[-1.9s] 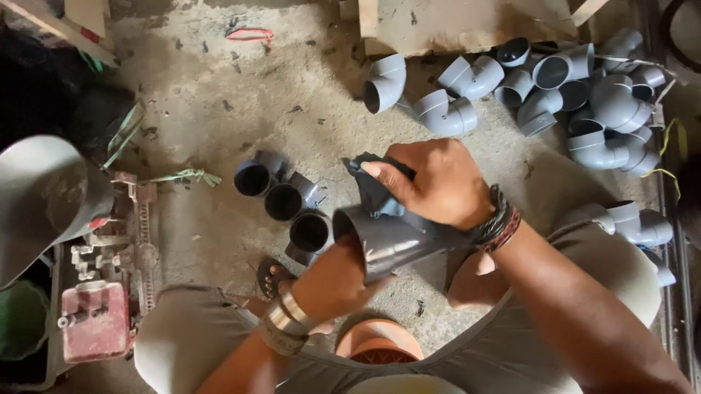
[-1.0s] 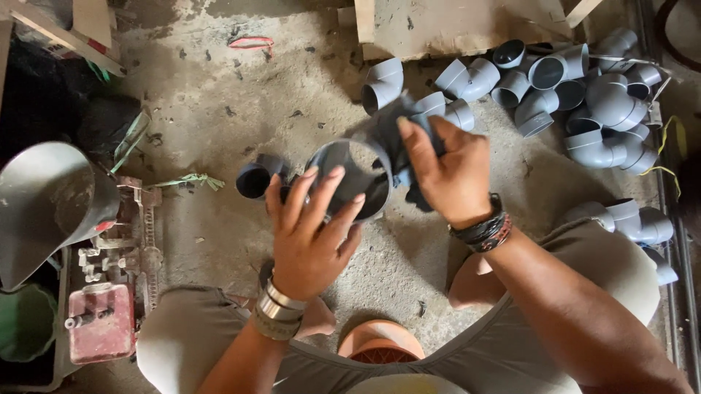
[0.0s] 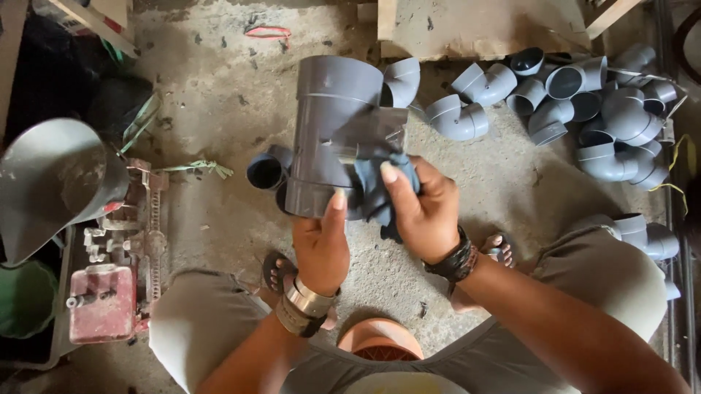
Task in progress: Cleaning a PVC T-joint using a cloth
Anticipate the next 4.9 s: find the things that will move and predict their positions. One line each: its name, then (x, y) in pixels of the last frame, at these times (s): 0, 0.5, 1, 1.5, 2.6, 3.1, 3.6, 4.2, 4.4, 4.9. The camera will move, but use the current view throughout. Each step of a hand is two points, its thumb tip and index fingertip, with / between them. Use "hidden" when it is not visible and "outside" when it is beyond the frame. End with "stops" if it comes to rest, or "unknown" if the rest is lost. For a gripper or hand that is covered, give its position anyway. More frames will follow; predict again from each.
large grey PVC T-joint: (340, 137) (307, 129) (388, 194) (397, 255) (346, 212) (389, 235) (386, 240) (373, 236) (369, 233) (374, 216)
dark blue-grey cloth: (383, 192) (453, 142) (355, 192) (370, 216) (388, 180) (410, 204) (428, 190) (392, 208) (377, 202) (366, 201)
left hand: (342, 209)/(329, 183) (296, 209)/(301, 187) (379, 265)/(370, 236) (400, 267)/(371, 256) (338, 206)/(328, 201) (379, 230)/(354, 245) (349, 237)/(325, 251) (368, 220)/(327, 244) (363, 212)/(338, 235) (324, 221)/(322, 190)
right hand: (387, 169)/(380, 189) (519, 96)/(514, 101) (337, 241)/(330, 193) (370, 200)/(354, 188) (387, 215)/(373, 177) (404, 179)/(384, 198) (435, 204)/(417, 201) (394, 195)/(383, 194) (385, 222)/(366, 187) (380, 225)/(393, 176)

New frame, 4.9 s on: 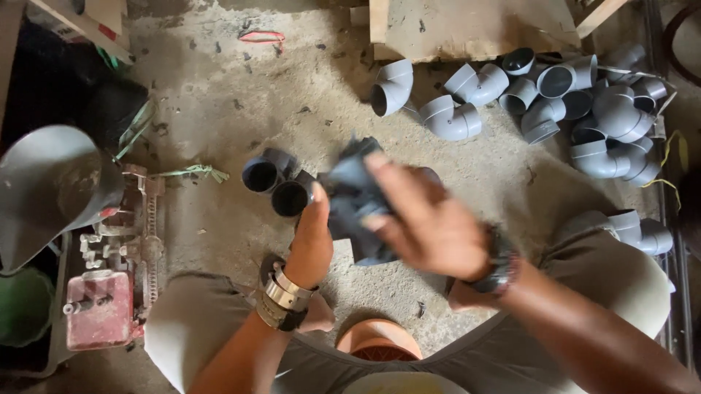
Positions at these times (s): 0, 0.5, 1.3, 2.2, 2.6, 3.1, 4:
large grey PVC T-joint: (370, 213) (382, 246) (374, 249) stops
dark blue-grey cloth: (359, 197) (369, 202) (349, 202) (373, 198) (350, 201) (342, 195) (341, 195)
left hand: (320, 220)/(318, 189) (379, 223)/(353, 238) (358, 227)/(359, 232) (359, 223)/(347, 226) (369, 221)/(353, 235) (363, 211)/(352, 184) (364, 204)/(364, 212)
right hand: (374, 220)/(386, 171) (372, 207)/(363, 175) (351, 215)/(339, 173) (375, 193)/(369, 182) (353, 215)/(345, 177) (346, 229)/(329, 194) (349, 226)/(332, 191)

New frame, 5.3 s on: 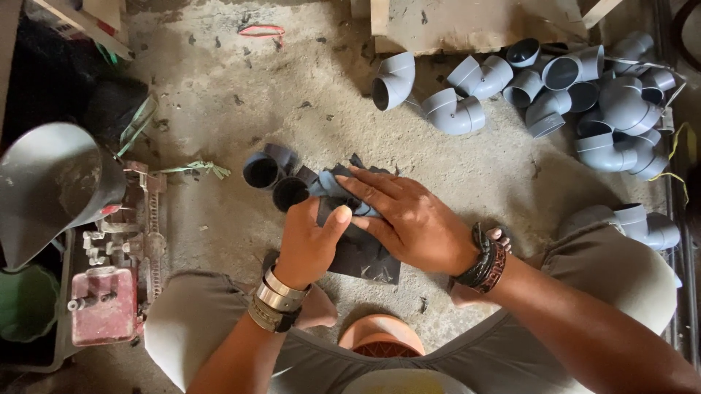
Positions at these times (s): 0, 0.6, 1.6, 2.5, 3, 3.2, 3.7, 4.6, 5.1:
large grey PVC T-joint: (370, 235) (365, 232) (362, 225) (361, 226) (353, 216) (353, 216) (361, 231) (363, 243) (380, 251)
dark blue-grey cloth: (348, 195) (358, 197) (351, 209) (353, 210) (373, 202) (378, 197) (351, 195) (341, 201) (364, 198)
left hand: (350, 200)/(342, 219) (359, 200)/(345, 216) (326, 192)/(340, 189) (335, 190)/(333, 224) (309, 196)/(309, 220) (303, 197)/(323, 198) (329, 202)/(339, 216) (331, 201)/(331, 234) (386, 263)/(362, 235)
right hand: (356, 218)/(340, 177) (363, 208)/(353, 173) (355, 238)/(350, 224) (345, 245)/(345, 231) (383, 206)/(364, 195) (378, 189)/(361, 172) (344, 210)/(340, 172) (343, 220)/(333, 180) (365, 195)/(352, 170)

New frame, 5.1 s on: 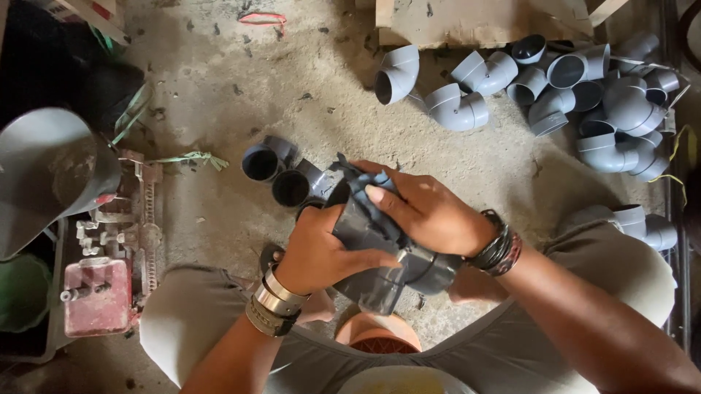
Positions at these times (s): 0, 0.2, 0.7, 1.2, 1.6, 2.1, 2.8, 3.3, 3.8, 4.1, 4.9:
large grey PVC T-joint: (386, 250) (395, 254) (398, 262) (383, 239) (338, 174) (323, 153) (335, 181) (326, 186) (312, 177) (299, 177) (341, 179)
dark blue-grey cloth: (370, 195) (384, 197) (385, 185) (392, 172) (419, 215) (397, 206) (365, 173) (348, 161) (344, 177) (344, 175) (411, 185)
left hand: (393, 262)/(367, 233) (390, 265)/(367, 243) (373, 264)/(367, 234) (350, 230)/(333, 216) (291, 161)/(292, 178) (299, 176)/(282, 180) (360, 223)/(357, 204) (237, 188)/(328, 149) (222, 183)/(303, 142) (266, 195)/(322, 162) (381, 272)/(382, 280)
right hand: (372, 191)/(358, 166) (377, 184)/(355, 182) (405, 204)/(390, 194) (401, 217)/(396, 206) (398, 213)/(406, 200) (400, 185)/(391, 161) (352, 200)/(354, 168) (356, 209)/(334, 193) (346, 223)/(329, 210) (335, 211)/(323, 178) (399, 146)/(404, 177)

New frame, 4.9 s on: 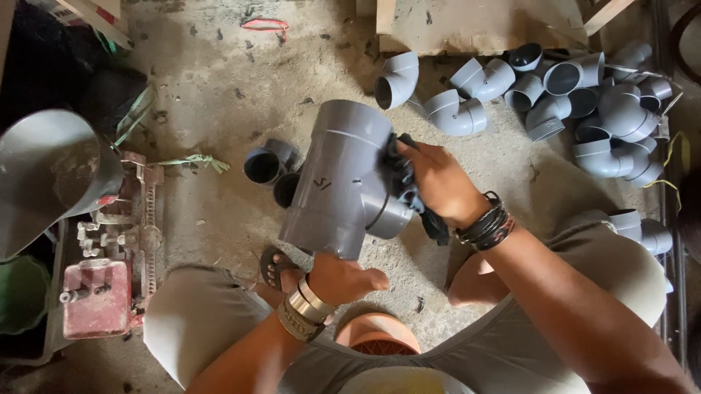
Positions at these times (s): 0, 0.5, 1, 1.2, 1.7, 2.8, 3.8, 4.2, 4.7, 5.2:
large grey PVC T-joint: (342, 181) (349, 180) (318, 158) (296, 148) (351, 182) (378, 221) (383, 231) (389, 234) (385, 229) (370, 215)
dark blue-grey cloth: (411, 186) (421, 239) (400, 240) (400, 213) (401, 158) (387, 185) (404, 185) (405, 185) (397, 182) (383, 184)
left hand: (380, 273)/(381, 281) (397, 299)/(315, 282) (376, 248)/(363, 190) (357, 216)/(305, 179) (356, 233)/(330, 180) (392, 223)/(379, 232) (409, 257)/(376, 261) (412, 261)/(380, 262) (400, 249)/(368, 260) (383, 221)/(370, 231)
right hand: (400, 148)/(404, 178) (421, 185)/(426, 189) (424, 192)/(426, 185) (413, 193)/(414, 179) (398, 214)/(394, 167) (382, 177)/(376, 159) (402, 169)/(406, 172) (402, 162)/(415, 187) (397, 160)/(415, 186) (379, 179)/(372, 164)

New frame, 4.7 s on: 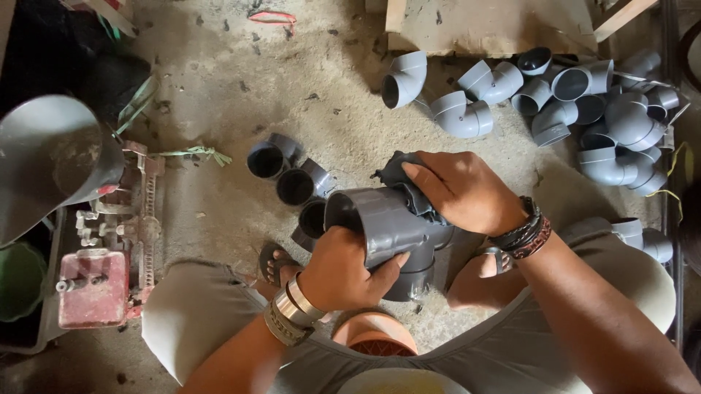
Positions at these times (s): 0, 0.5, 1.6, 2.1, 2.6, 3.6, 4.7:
large grey PVC T-joint: (394, 232) (380, 217) (386, 223) (400, 246) (425, 262) (372, 176) (360, 204)
dark blue-grey cloth: (407, 184) (394, 186) (391, 196) (407, 202) (446, 216) (447, 165) (429, 186)
left hand: (409, 253)/(376, 263) (393, 224)/(379, 233) (396, 246)/(385, 245) (413, 277)/(391, 268) (400, 288)/(403, 273) (389, 206)/(344, 200) (364, 175)/(365, 209)
right hand: (408, 162)/(425, 189) (392, 182)/(384, 165) (394, 198)/(375, 170) (398, 180)/(404, 199) (438, 234)/(407, 207) (426, 166)/(424, 168) (430, 177)/(443, 192)

